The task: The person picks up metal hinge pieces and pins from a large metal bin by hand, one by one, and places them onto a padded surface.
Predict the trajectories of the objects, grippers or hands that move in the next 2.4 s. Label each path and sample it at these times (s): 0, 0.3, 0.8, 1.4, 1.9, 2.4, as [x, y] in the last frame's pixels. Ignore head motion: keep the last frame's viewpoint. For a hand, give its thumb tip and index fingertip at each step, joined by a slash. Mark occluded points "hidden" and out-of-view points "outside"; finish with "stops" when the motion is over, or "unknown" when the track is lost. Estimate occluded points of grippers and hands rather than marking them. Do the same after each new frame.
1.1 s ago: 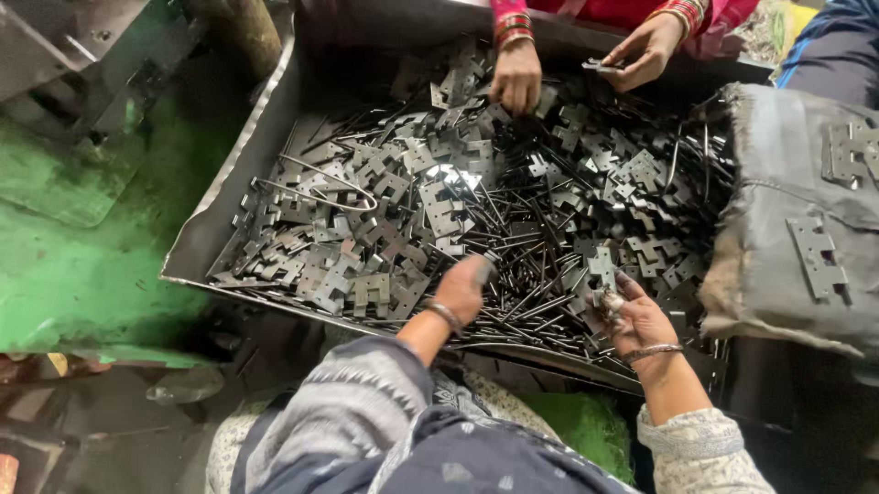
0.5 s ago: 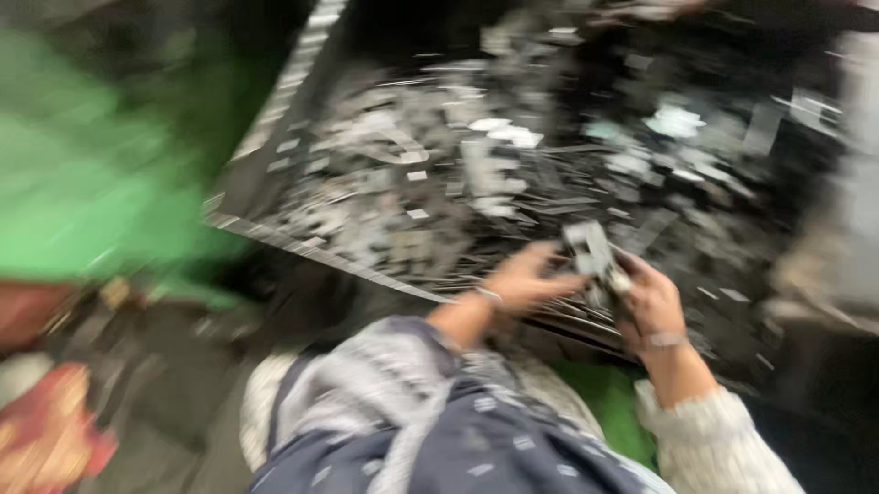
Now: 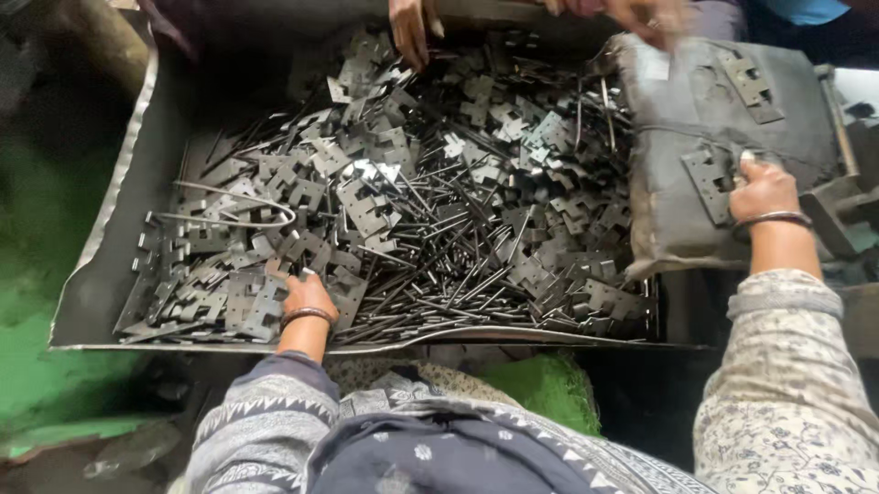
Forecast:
steel hinge leaf: [343, 292] [341, 279] [325, 267] [393, 283] [364, 261] [342, 268]
dark steel hinge plates: hidden [543, 257] [543, 257] [543, 257] [524, 223] [459, 234]
left hand: [335, 304]/[312, 280] [331, 287]/[325, 271] [360, 265]/[354, 234] [396, 305]/[389, 287] [374, 268]/[378, 262] [378, 270]/[368, 255]
right hand: [741, 166]/[742, 151] [569, 262]/[562, 228] [596, 296]/[578, 278] [586, 296]/[575, 272] [546, 220]/[533, 204] [489, 256]/[489, 210]

